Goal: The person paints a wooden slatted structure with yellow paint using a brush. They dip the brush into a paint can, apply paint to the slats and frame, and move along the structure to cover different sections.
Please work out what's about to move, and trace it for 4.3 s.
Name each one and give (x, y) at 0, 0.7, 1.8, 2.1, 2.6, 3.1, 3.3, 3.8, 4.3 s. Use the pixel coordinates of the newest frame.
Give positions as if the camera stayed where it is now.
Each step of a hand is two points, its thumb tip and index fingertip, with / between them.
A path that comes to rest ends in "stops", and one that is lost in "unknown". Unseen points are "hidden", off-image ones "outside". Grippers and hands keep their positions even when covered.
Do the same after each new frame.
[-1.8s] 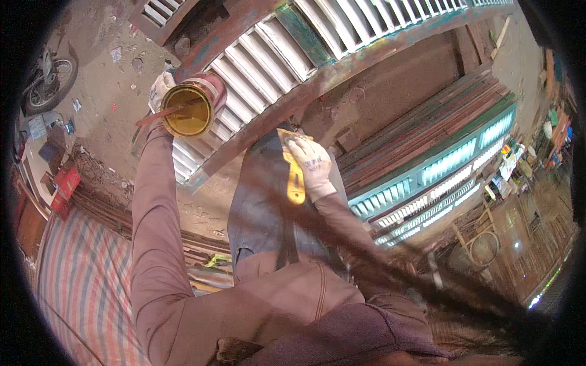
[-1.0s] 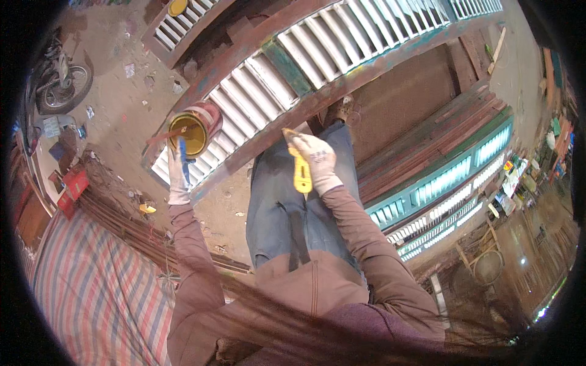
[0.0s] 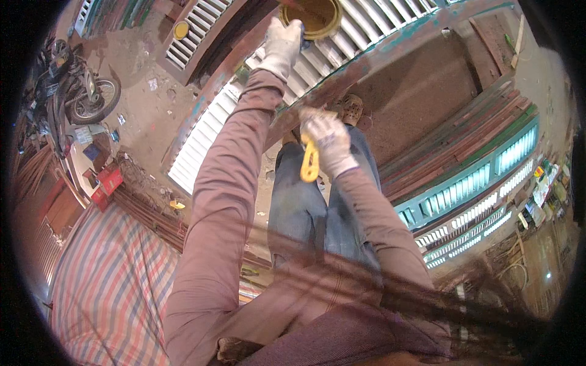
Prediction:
yellow-handled putty knife: (310, 146) (350, 133) (358, 54) (426, 73) (453, 45) (459, 33) (449, 41) (402, 69) (332, 124)
reddish wooden stir stick: (295, 6) (306, 3) (293, 20) (285, 14) stops
small dark scraper blade: hidden (291, 5) (267, 30) (271, 23) hidden hidden hidden hidden hidden
left hand: (294, 23)/(287, 16) (307, 1)/outside (278, 17)/(274, 14) (304, 35)/(277, 9) (238, 31)/(227, 27) (252, 34)/(241, 35) (251, 28)/(242, 33) (266, 27)/(251, 21) (264, 19)/(252, 21)
right hand: (317, 132)/(311, 121) (347, 123)/(346, 109) (332, 47)/(335, 42) (409, 62)/(408, 55) (451, 34)/(451, 27) (460, 29)/(456, 19) (449, 36)/(445, 24) (405, 62)/(402, 51) (334, 112)/(332, 100)

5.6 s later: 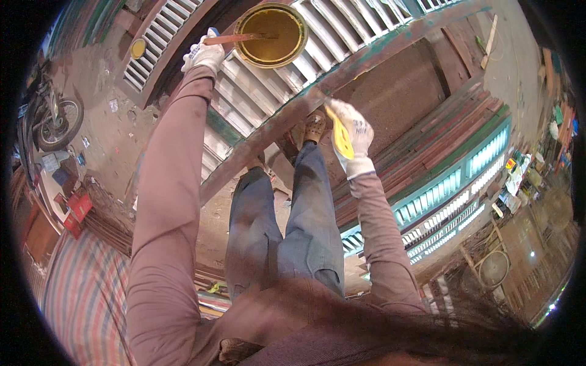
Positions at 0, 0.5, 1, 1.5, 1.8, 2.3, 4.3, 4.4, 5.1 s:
yellow-handled putty knife: (337, 126) (341, 137) (332, 120) (331, 156) (319, 141) (383, 102) (335, 145) (333, 140) (410, 41)
left hand: (212, 35)/(205, 37) (213, 35)/(207, 36) (215, 34)/(208, 37) (213, 34)/(207, 37) (214, 34)/(208, 36) (213, 35)/(204, 36) (219, 38)/(212, 37) (219, 38)/(211, 37) (219, 57)/(205, 49)
right hand: (339, 114)/(334, 100) (337, 124)/(329, 114) (336, 108)/(334, 92) (328, 134)/(323, 124) (321, 121)/(321, 110) (368, 94)/(370, 83) (325, 132)/(332, 120) (324, 133)/(330, 120) (416, 36)/(416, 21)

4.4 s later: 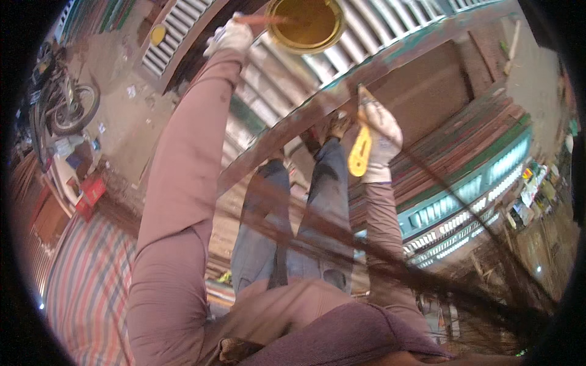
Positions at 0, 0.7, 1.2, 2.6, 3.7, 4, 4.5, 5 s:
yellow-handled putty knife: (362, 133) (441, 38) (451, 60) (446, 57) (440, 31) (433, 27) (438, 15) (441, 27)
left hand: (245, 22)/(236, 21) (245, 41)/(230, 32) (230, 36)/(224, 39) (229, 46)/(227, 48) (231, 48)/(228, 49) (230, 50)/(226, 49) (235, 41)/(231, 43) (237, 40)/(236, 47)
right hand: (353, 125)/(359, 112) (447, 34)/(447, 18) (450, 50)/(449, 36) (447, 42)/(447, 28) (440, 19)/(445, 9) (436, 12)/(443, 4) (435, 5)/outside (441, 18)/(443, 6)

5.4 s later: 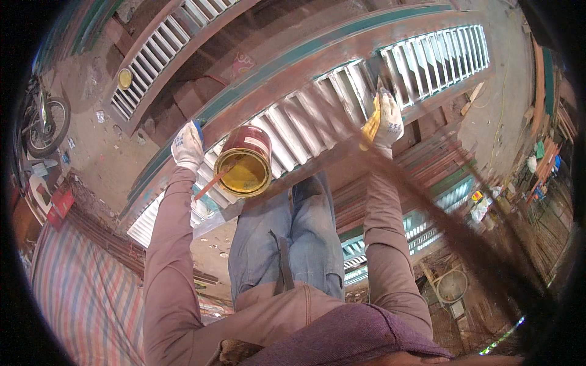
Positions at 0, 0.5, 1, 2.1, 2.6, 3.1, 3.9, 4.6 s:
yellow-handled putty knife: (374, 116) (372, 121) (368, 105) (291, 192) (370, 154) (359, 117) (356, 94) (372, 109)
reddish wooden stir stick: (213, 182) (213, 182) (213, 182) (214, 214) (213, 184) stops
small dark scraper blade: hidden hidden (188, 172) (198, 247) (207, 196) (200, 103) hidden hidden
left hand: (194, 125)/(193, 124) (184, 130)/(180, 119) (211, 189)/(189, 172) (200, 236)/(193, 229) (223, 203)/(205, 189) (204, 108)/(201, 101) (219, 106)/(216, 108) (219, 105)/(217, 107)
right hand: (377, 100)/(385, 89) (376, 103)/(376, 90) (372, 95)/(373, 81) (272, 189)/(269, 175) (351, 143)/(356, 129) (368, 100)/(370, 88) (368, 83)/(371, 69) (375, 95)/(381, 82)

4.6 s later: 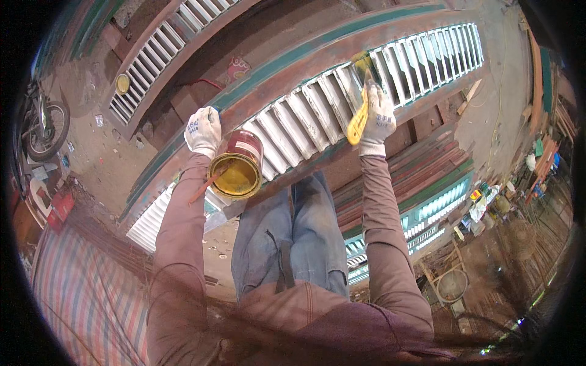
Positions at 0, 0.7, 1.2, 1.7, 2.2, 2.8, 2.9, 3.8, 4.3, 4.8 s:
red paint can with yellow contents: (237, 167) (237, 167) (237, 167) (237, 167) (237, 167) (225, 163) (226, 161) (226, 162) (227, 160) (352, 83)
yellow-handled putty knife: (362, 111) (365, 96) (352, 95) (408, 172) (401, 140) (393, 148) (388, 157) (390, 141) stops
left hand: (214, 110)/(211, 111) (214, 109)/(212, 112) (215, 106)/(212, 109) (205, 109)/(204, 106) (184, 183)/(177, 174) (202, 181)/(208, 168) (202, 179)/(207, 167) (209, 178)/(215, 166) (212, 177)/(213, 166) (330, 73)/(323, 57)
right hand: (365, 97)/(370, 84) (369, 86)/(374, 70) (359, 81)/(359, 66) (401, 157)/(407, 149) (400, 131)/(395, 120) (396, 136)/(394, 125) (389, 146)/(386, 136) (391, 131)/(392, 118) (394, 130)/(389, 121) (391, 136)/(392, 124)

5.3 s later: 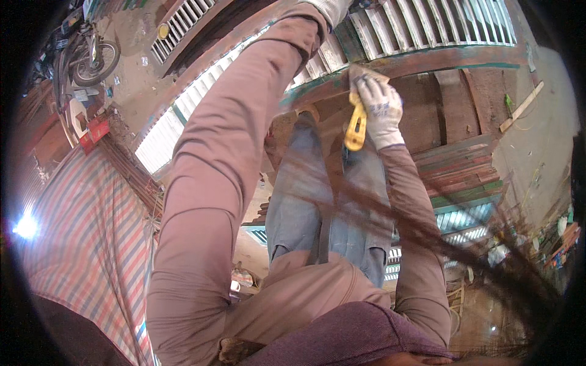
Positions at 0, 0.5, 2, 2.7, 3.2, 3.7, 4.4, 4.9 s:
yellow-handled putty knife: (359, 109) (353, 135) (457, 111) (470, 52) (458, 45) (521, 91) (506, 93) (512, 90)
small dark scraper blade: hidden hidden outside outside outside (352, 25) (400, 126) (400, 133)
left hand: outside outside outside outside outside (384, 42)/(355, 21) (417, 129)/(396, 119) (416, 141)/(396, 133)
right hand: (363, 97)/(361, 81) (353, 119)/(348, 106) (447, 108)/(450, 97) (450, 35)/(453, 35) (436, 24)/(441, 25) (511, 79)/(512, 72) (506, 79)/(507, 69) (513, 80)/(510, 70)

